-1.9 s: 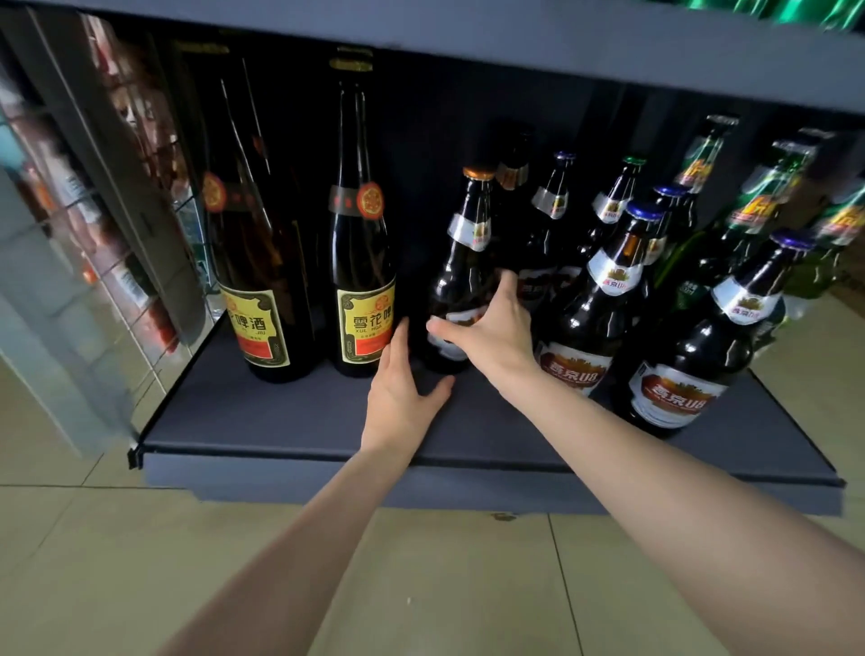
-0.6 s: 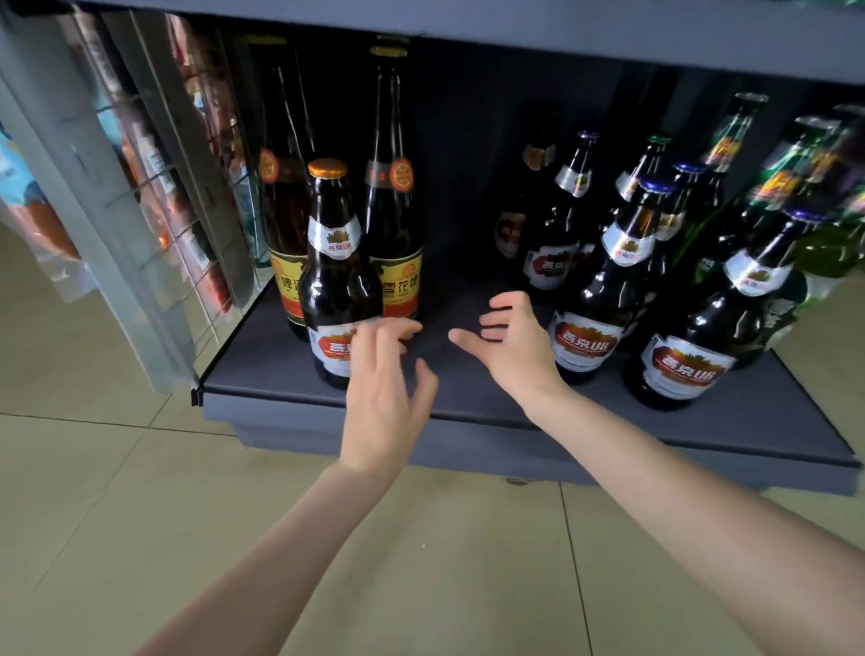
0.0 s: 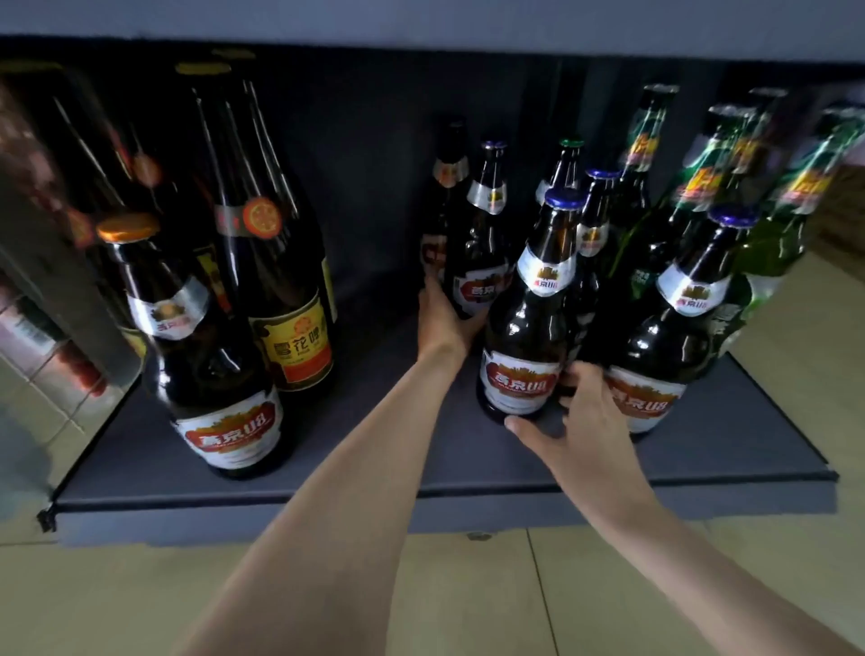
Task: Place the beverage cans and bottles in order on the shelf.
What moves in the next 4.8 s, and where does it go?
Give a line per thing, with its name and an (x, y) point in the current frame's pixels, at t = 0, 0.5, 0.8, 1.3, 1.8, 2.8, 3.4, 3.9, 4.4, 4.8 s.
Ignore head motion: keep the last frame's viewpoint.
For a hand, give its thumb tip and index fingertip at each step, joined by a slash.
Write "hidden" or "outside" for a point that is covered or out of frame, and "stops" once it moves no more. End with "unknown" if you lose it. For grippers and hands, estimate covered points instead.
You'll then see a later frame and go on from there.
orange-capped Yanjing beer bottle: (203, 372) (203, 372) (203, 372) (203, 372) (203, 372) (203, 372) (203, 372) (206, 359) (241, 362) (377, 320)
blue-capped Yanjing beer bottle: (480, 243) (461, 243) (459, 241) (470, 240) (471, 242) (466, 231) stops
blue-capped Yanjing beer bottle: (530, 322) (533, 319) (534, 320) (531, 321) (530, 322) (487, 286) stops
blue-capped Yanjing beer bottle: (665, 338) (665, 338) (665, 338) (665, 338) (665, 338) (665, 338) (538, 345) (392, 282) (391, 216) (391, 216)
left hand: (499, 299)/(435, 257) (485, 307)/(433, 267) (482, 319)/(421, 247) (507, 311)/(446, 242) (465, 324)/(431, 271) (486, 369)/(437, 319) (367, 427)/(359, 400) (257, 456)/(195, 396) (287, 459)/(234, 382) (403, 405)/(345, 335)
right hand: (504, 417)/(546, 368) (490, 401)/(540, 355) (491, 402)/(541, 353) (488, 404)/(537, 360) (490, 404)/(536, 361) (603, 428)/(640, 415) (492, 428)/(546, 373) (374, 357)/(430, 312) (410, 400)/(439, 350) (461, 390)/(508, 337)

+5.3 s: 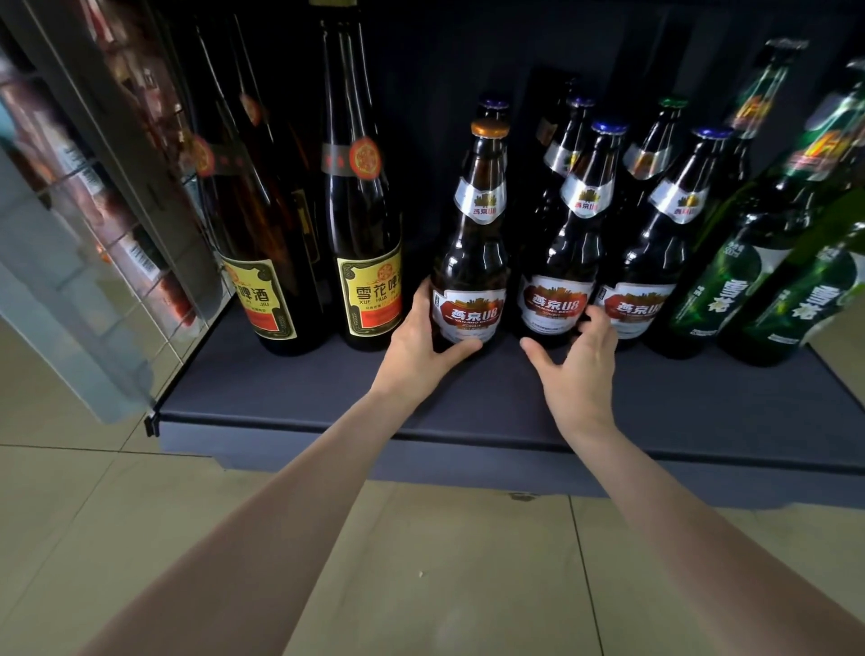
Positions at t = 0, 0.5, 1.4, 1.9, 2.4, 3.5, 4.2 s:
orange-capped Yanjing beer bottle: (474, 253) (483, 245) (489, 235) (489, 237) (480, 241) stops
tall yellow-label Snow beer bottle: (362, 214) (362, 214) (362, 214) (362, 214) (362, 214) (488, 254) (487, 253)
tall yellow-label Snow beer bottle: hidden hidden hidden hidden hidden (362, 179) (386, 182)
left hand: (478, 344)/(432, 273) (485, 330)/(441, 265) (502, 318)/(437, 267) (496, 321)/(439, 272) (305, 365)/(293, 350) (401, 285)/(326, 251) (405, 293)/(359, 264)
right hand: (524, 338)/(584, 303) (531, 338)/(584, 303) (538, 331)/(577, 307) (541, 331)/(575, 322) (385, 346)/(425, 289) (435, 375)/(487, 316) (433, 370)/(493, 313)

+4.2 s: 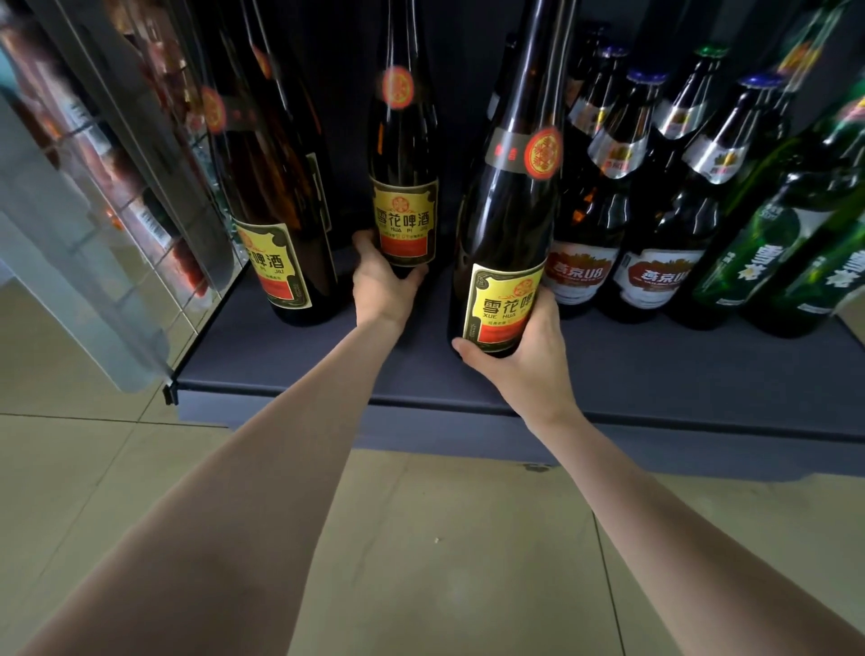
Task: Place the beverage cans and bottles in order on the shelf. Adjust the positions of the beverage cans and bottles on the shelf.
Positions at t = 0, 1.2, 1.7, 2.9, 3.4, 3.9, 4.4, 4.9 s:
tall yellow-label Snow beer bottle: (511, 216) (495, 212) (398, 173) (368, 159) stops
tall yellow-label Snow beer bottle: (259, 176) (259, 176) (256, 171) (301, 196) (434, 205) (429, 200) (436, 203) (440, 204)
tall yellow-label Snow beer bottle: (297, 119) (297, 119) (297, 119) (297, 119) (297, 119) (276, 121) (314, 129) (319, 125)
left hand: (421, 262)/(373, 232) (369, 318)/(373, 302) (328, 300)/(258, 266) (372, 324)/(306, 299) (404, 326)/(376, 281) (339, 224)/(268, 193) (367, 236)/(309, 210) (360, 248)/(314, 215)
right hand: (451, 339)/(513, 282) (447, 351)/(494, 288) (374, 290)/(440, 258) (367, 300)/(407, 255) (405, 302)/(470, 232) (395, 339)/(444, 274) (396, 335)/(451, 268) (396, 335)/(455, 272)

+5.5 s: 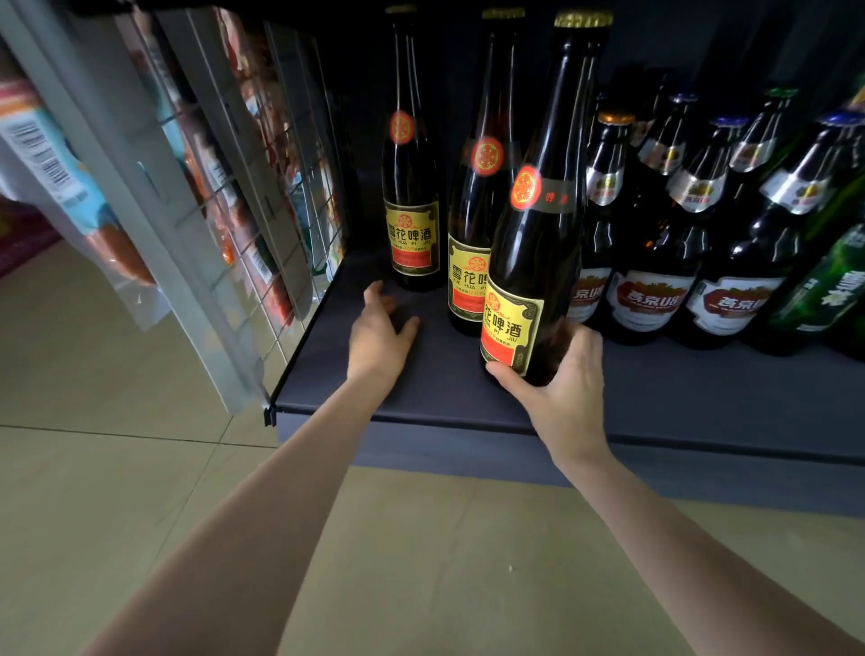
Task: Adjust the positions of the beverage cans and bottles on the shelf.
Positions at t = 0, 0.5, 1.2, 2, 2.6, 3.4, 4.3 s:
tall yellow-label Snow beer bottle: (535, 243) (437, 252) (394, 221) (405, 202) stops
left hand: (414, 316)/(377, 279) (376, 359)/(356, 302) (430, 342)/(376, 300) (438, 309)/(380, 290) (439, 307)/(379, 287) (582, 336)/(529, 291) (580, 324)/(525, 295)
right hand: (487, 365)/(547, 323) (422, 381)/(461, 332) (463, 324)/(523, 286) (461, 323)/(510, 290) (464, 317)/(513, 285) (633, 341)/(678, 317) (644, 331)/(682, 317)

